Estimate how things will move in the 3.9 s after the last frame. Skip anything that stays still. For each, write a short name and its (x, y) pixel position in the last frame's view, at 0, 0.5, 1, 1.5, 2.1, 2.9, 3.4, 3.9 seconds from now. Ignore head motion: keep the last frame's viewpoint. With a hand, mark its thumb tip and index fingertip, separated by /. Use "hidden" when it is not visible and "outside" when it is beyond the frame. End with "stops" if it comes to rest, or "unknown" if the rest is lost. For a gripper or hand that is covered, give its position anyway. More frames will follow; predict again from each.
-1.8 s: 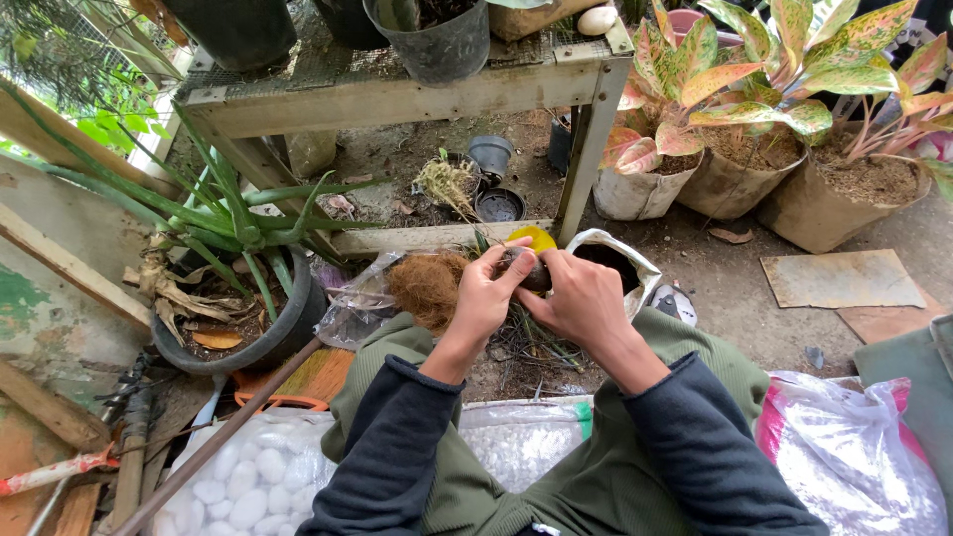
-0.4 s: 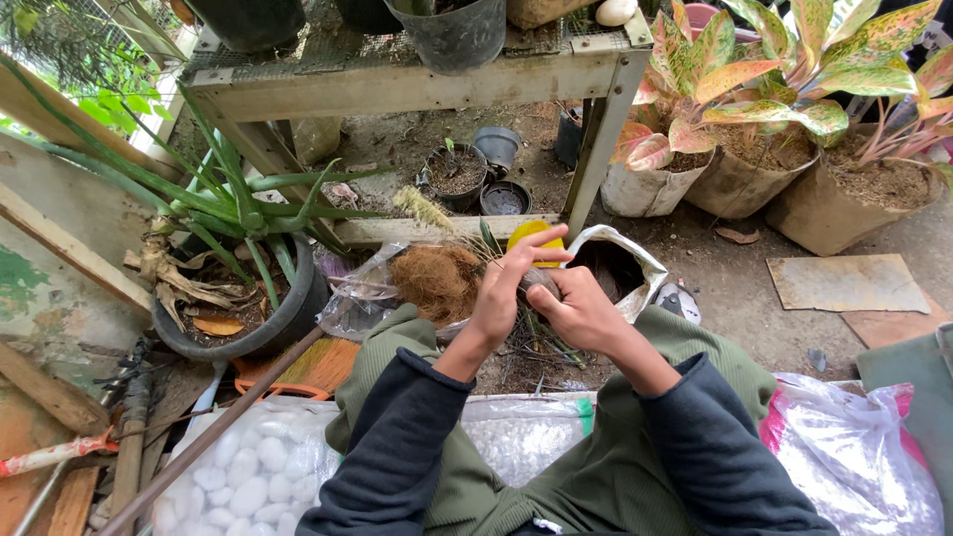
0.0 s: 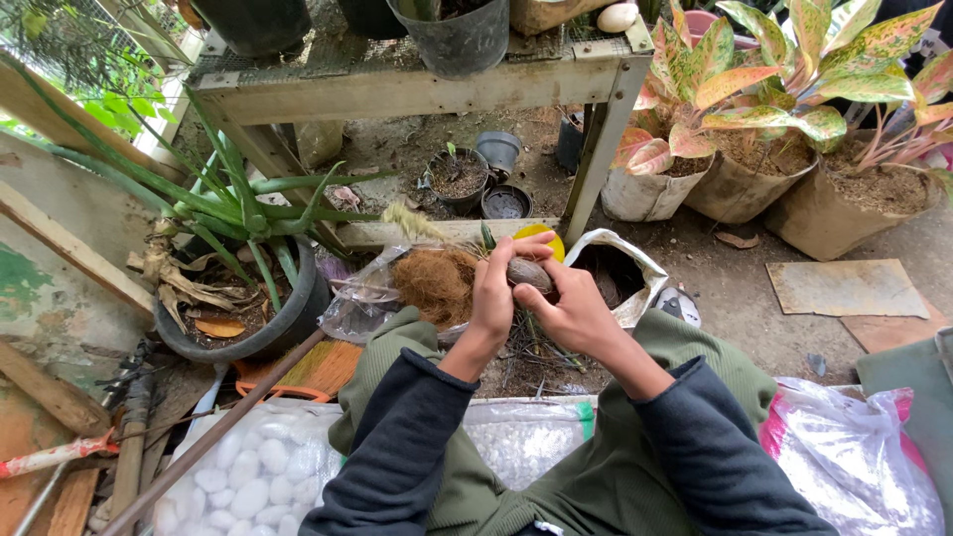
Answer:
small plant with soil root ball: (527, 274) (524, 281) (519, 281) (506, 285) (497, 284) stops
left hand: (501, 239)/(547, 253) (509, 256)/(547, 261) (513, 250)/(536, 270) (484, 238)/(494, 266) (470, 228)/(480, 257) (486, 237)/(485, 263) stops
right hand: (519, 290)/(526, 268) (522, 297)/(526, 264) (520, 280)/(525, 298) (513, 293)/(528, 304) (508, 306)/(533, 305) (502, 313)/(517, 297) (507, 308)/(536, 307) (509, 309)/(536, 303)

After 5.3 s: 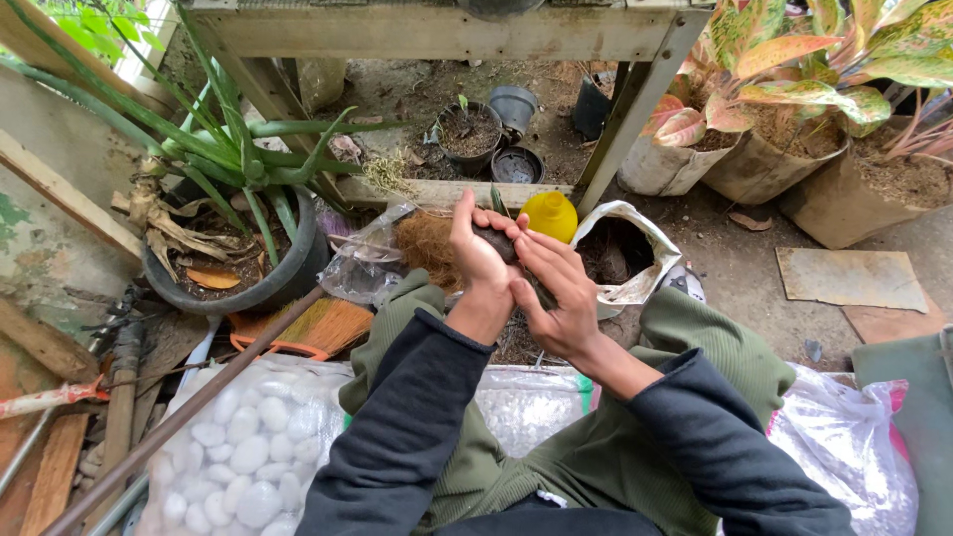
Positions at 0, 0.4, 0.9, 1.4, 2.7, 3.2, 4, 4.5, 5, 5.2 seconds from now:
small plant with soil root ball: (497, 244) (514, 224) (502, 246) (517, 251) (498, 240) (509, 242) (515, 236) (517, 241) (519, 245) (521, 247)
left hand: (460, 193)/(477, 222) (481, 192)/(504, 199) (471, 196)/(486, 222) (492, 204)/(507, 225) (471, 201)/(485, 220) (491, 193)/(504, 215) (502, 191)/(510, 213) (505, 197)/(513, 217) (509, 204)/(516, 222) (514, 204)/(523, 224)
right hand: (515, 277)/(519, 239) (524, 259)/(540, 216) (519, 272)/(523, 244) (530, 273)/(541, 250) (518, 275)/(515, 246) (522, 270)/(540, 230) (522, 258)/(543, 222) (521, 270)/(534, 228) stops

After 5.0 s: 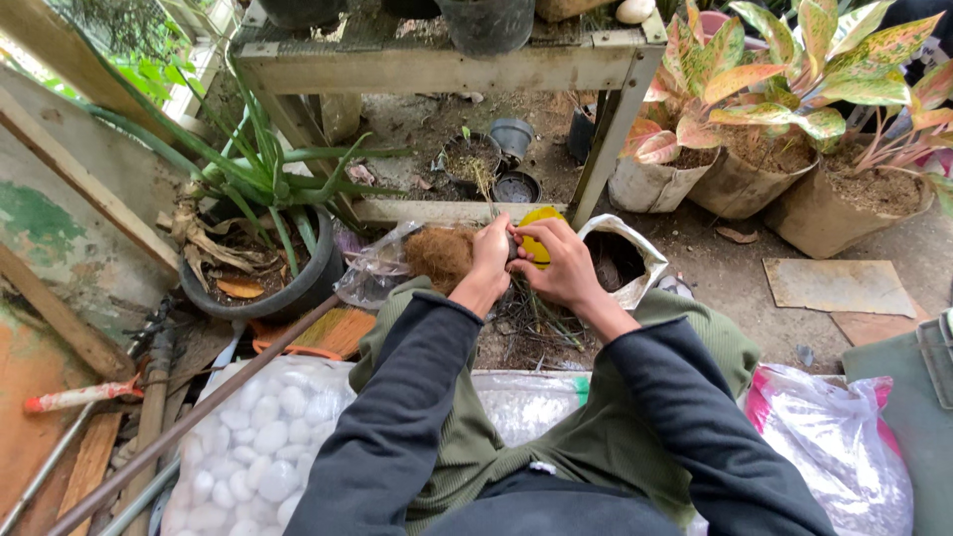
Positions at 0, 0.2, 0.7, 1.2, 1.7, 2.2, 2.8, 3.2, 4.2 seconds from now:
left hand: (503, 213)/(509, 229) (508, 214)/(515, 231) (513, 209)/(518, 228) (492, 198)/(500, 213) (503, 195)/(520, 208) (503, 194)/(522, 205) (507, 198)/(523, 206) (511, 197)/(523, 207) (507, 212)/(512, 234)
right hand: (515, 265)/(519, 230) (513, 270)/(519, 230) (517, 271)/(525, 220) (513, 258)/(530, 217) (516, 257)/(533, 238) (517, 255)/(532, 233) (519, 254)/(534, 232) (521, 251)/(534, 229) (518, 285)/(532, 249)

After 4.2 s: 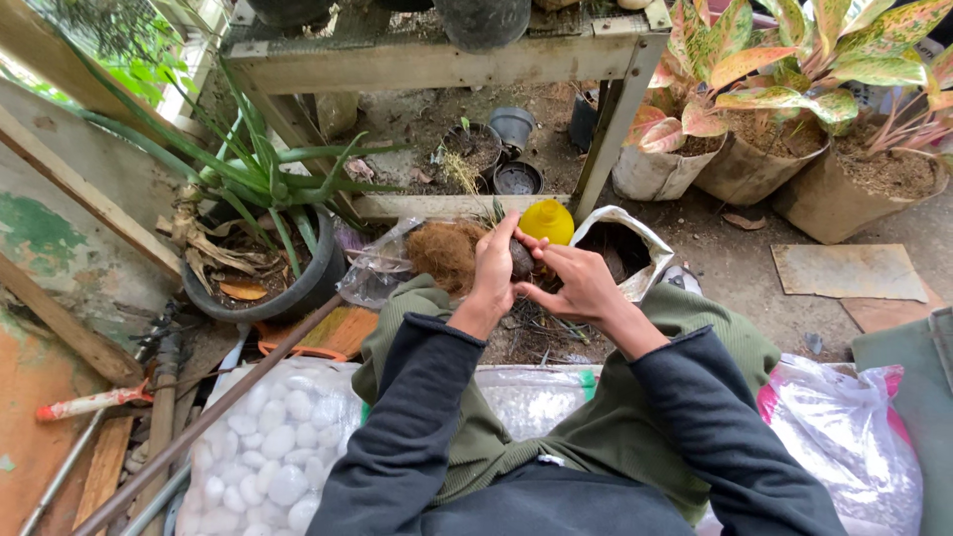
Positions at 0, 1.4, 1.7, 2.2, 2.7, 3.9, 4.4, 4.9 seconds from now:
small plant with soil root ball: (520, 258) (549, 243) (554, 250) (558, 257) (556, 258) (555, 257) (552, 254) (547, 253)
left hand: (510, 213)/(516, 235) (532, 221)/(542, 265) (537, 228)/(543, 266) (542, 234)/(547, 270) (547, 238)/(549, 269) (546, 245)/(557, 243) (546, 233)/(559, 258) (552, 236)/(553, 267)
right hand: (523, 289)/(537, 251) (553, 243)/(565, 255) (549, 247)/(567, 246) (542, 256)/(566, 252) (548, 257)/(571, 259) (543, 255)/(573, 264) (552, 249)/(575, 267) (555, 245)/(572, 266)

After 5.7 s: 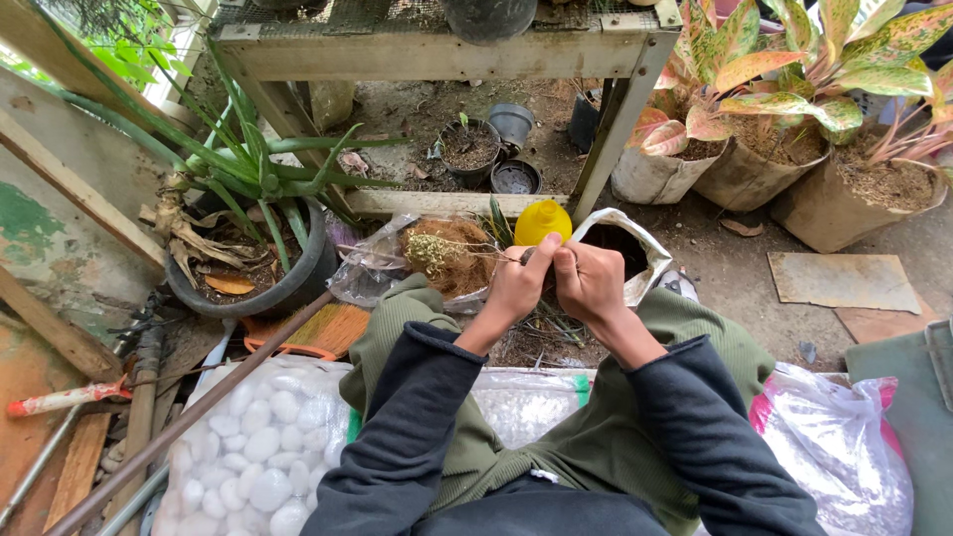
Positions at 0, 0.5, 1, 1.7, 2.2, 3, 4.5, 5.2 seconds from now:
left hand: (553, 249)/(559, 251) (541, 235)/(545, 261) (544, 239)/(558, 260) (534, 237)/(534, 275) (552, 248)/(550, 271) (535, 241)/(555, 271) (536, 246)/(535, 283) (544, 249)/(557, 264)
right hand: (555, 247)/(566, 268) (547, 257)/(562, 254) (543, 255)/(560, 257) (552, 249)/(560, 266) (571, 235)/(562, 261) (547, 255)/(561, 262) (558, 247)/(567, 270) (554, 261)/(568, 271)

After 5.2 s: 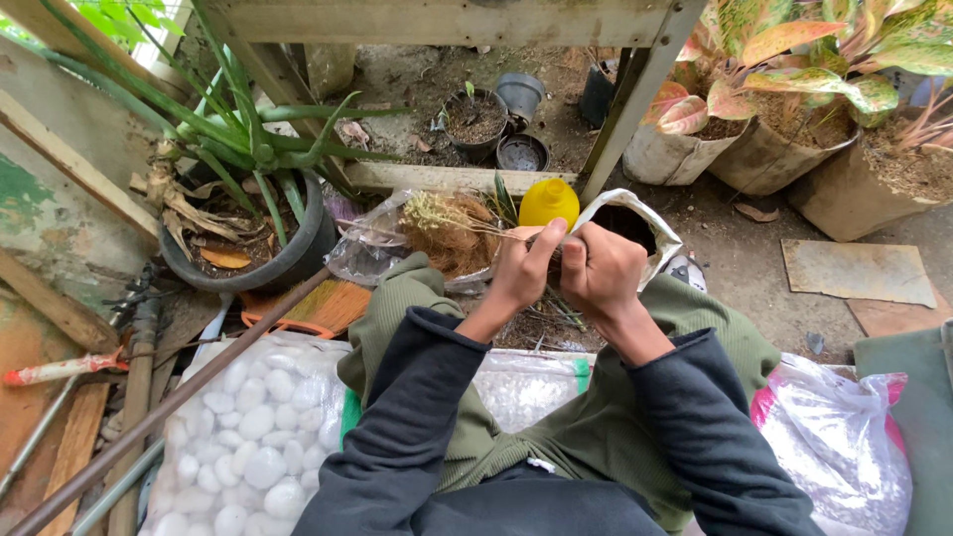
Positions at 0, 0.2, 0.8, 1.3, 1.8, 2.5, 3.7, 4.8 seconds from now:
small plant with soil root ball: (555, 249) (557, 250) (568, 235) (586, 238) (571, 241) (570, 239) (568, 232) (578, 246)
left hand: (554, 226)/(566, 243) (551, 225)/(563, 245) (549, 236)/(559, 192) (561, 241)/(580, 186) (572, 238)/(588, 221) (561, 225)/(573, 210) (550, 223)/(561, 205) (562, 231)/(583, 217)
right hand: (564, 240)/(578, 250) (575, 229)/(581, 257) (598, 206)/(569, 245) (589, 197)/(580, 254) (583, 211)/(565, 259) (592, 203)/(556, 247) (603, 212)/(557, 249) (602, 211)/(563, 246)

